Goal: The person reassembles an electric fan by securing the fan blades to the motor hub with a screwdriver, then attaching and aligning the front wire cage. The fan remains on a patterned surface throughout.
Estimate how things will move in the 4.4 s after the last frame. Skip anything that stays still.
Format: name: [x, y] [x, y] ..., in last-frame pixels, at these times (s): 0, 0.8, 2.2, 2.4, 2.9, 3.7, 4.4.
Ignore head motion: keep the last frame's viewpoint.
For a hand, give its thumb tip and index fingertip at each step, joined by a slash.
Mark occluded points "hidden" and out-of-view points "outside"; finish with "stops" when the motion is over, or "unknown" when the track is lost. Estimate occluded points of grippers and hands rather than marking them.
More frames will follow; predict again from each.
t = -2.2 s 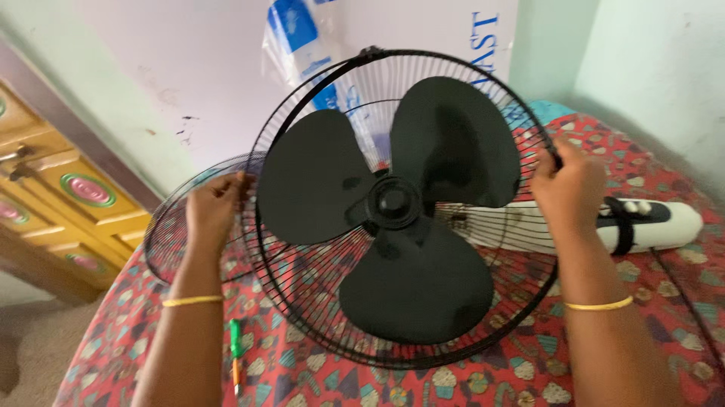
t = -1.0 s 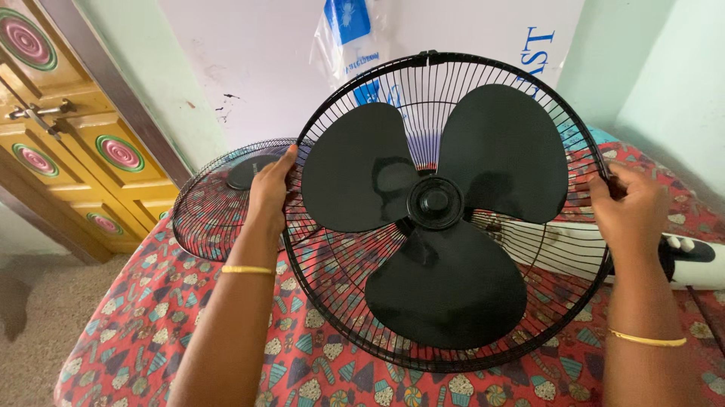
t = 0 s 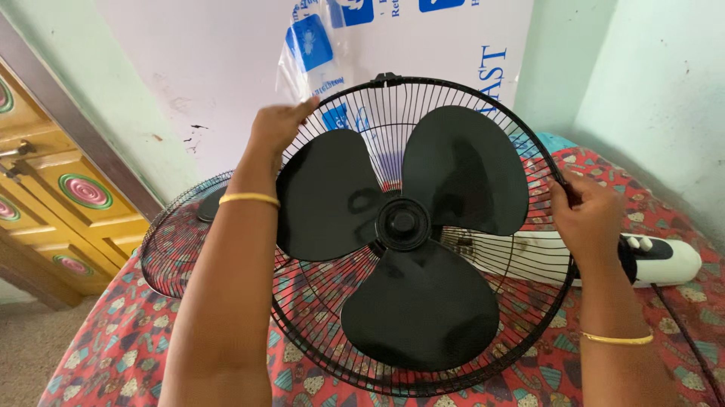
electric fan with black blades and white body: [402, 224] [402, 226] [403, 221] [409, 220] [417, 219] [422, 216] [413, 211]
black plastic fan guard ring: [386, 79] [388, 75] [380, 74] [386, 73] [381, 73] [333, 86] [277, 128]
left hand: [318, 99]/[307, 124] [360, 81]/[341, 97] [255, 241]/[264, 242] [257, 256]/[263, 254] [260, 247]/[258, 264] [270, 276]/[256, 290] [344, 379]/[318, 341]
right hand: [552, 183]/[556, 172] [555, 182]/[562, 184] [557, 187]/[566, 186] [561, 187]/[563, 188] [558, 180]/[558, 188] [557, 175]/[556, 185] [555, 175]/[552, 185]

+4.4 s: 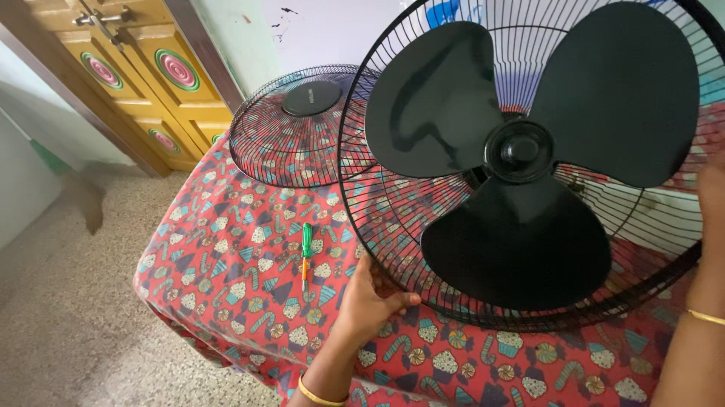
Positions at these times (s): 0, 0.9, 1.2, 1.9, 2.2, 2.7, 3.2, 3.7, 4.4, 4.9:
electric fan with black blades and white body: [519, 151] [519, 151] [510, 145] [518, 149] [521, 137] [518, 131] [510, 142] [514, 143] [508, 161] [508, 151]
black plastic fan guard ring: [391, 28] [381, 36] [372, 39] [388, 34] [421, 9] [425, 16] [535, 37] [535, 54] [565, 34] [584, 6]
left hand: [416, 295]/[393, 256] [436, 310]/[381, 269] [425, 298]/[386, 260] [452, 329]/[380, 273] [447, 313]/[405, 277] [484, 322]/[458, 312] [486, 325]/[466, 292] [486, 338]/[470, 334] [471, 333]/[381, 287] [361, 225]/[341, 215]
right hand: [715, 145]/[702, 158] [700, 153]/[702, 165] [700, 170]/[713, 182] [625, 277]/[674, 267] [614, 282]/[652, 270] [592, 282]/[632, 274] [590, 294]/[620, 291] [570, 312]/[595, 312] [585, 326]/[626, 338] [583, 331]/[621, 337]

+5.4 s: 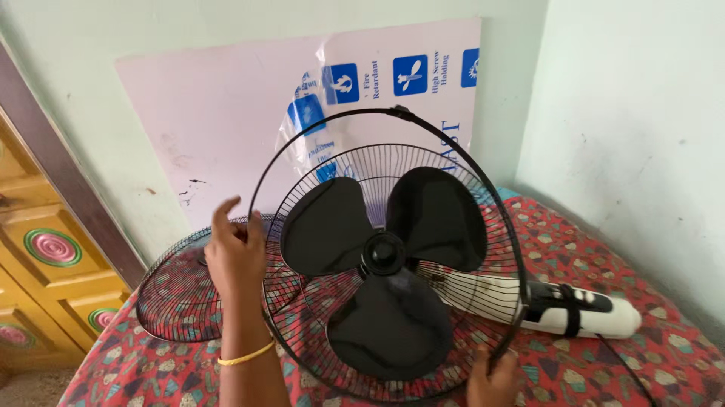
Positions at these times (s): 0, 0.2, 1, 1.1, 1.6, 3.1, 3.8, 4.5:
black plastic fan guard ring: [400, 112] [399, 119] [349, 45] [356, 59] [362, 122] [374, 142] stops
left hand: [257, 219]/[239, 208] [257, 199]/[245, 189] [227, 195]/[224, 185] [232, 190]/[229, 188] [263, 200]/[260, 196] [273, 206]/[270, 203] stops
right hand: [481, 350]/[491, 358] [495, 346]/[501, 353] [596, 264]/[573, 268] [591, 264]/[569, 276] [545, 274]/[546, 289] [548, 291]/[544, 313] [546, 295]/[544, 312] [537, 298]/[568, 304]

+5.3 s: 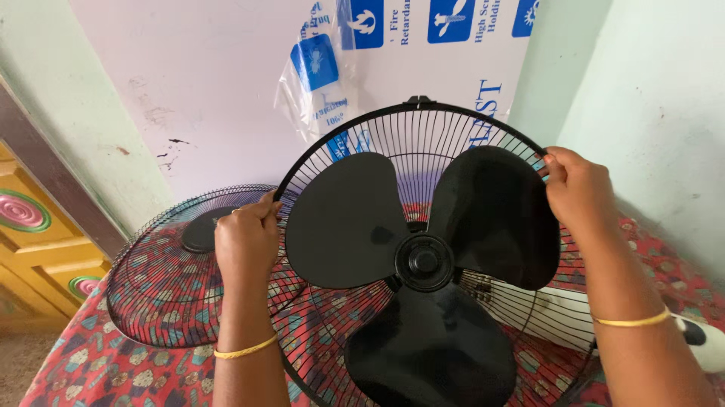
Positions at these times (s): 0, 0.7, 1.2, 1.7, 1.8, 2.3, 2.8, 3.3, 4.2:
black plastic fan guard ring: [418, 103] [417, 108] [412, 111] [413, 107] [411, 108] [414, 106] [411, 109] [410, 106] [275, 185]
left hand: [275, 202]/[272, 194] [272, 214]/[267, 211] [273, 226]/[264, 233] [276, 226]/[263, 222] [275, 225]/[262, 221] [255, 280]/[250, 263] [275, 362]/[266, 344] [284, 397]/[275, 367] outside/[311, 398]
right hand: [550, 158]/[548, 149] [570, 206]/[564, 178] [577, 213]/[573, 184] [578, 221]/[577, 189] [573, 217]/[574, 193] [553, 217]/[565, 199] [549, 229]/[573, 199] [559, 239]/[570, 233] [573, 245]/[584, 243]

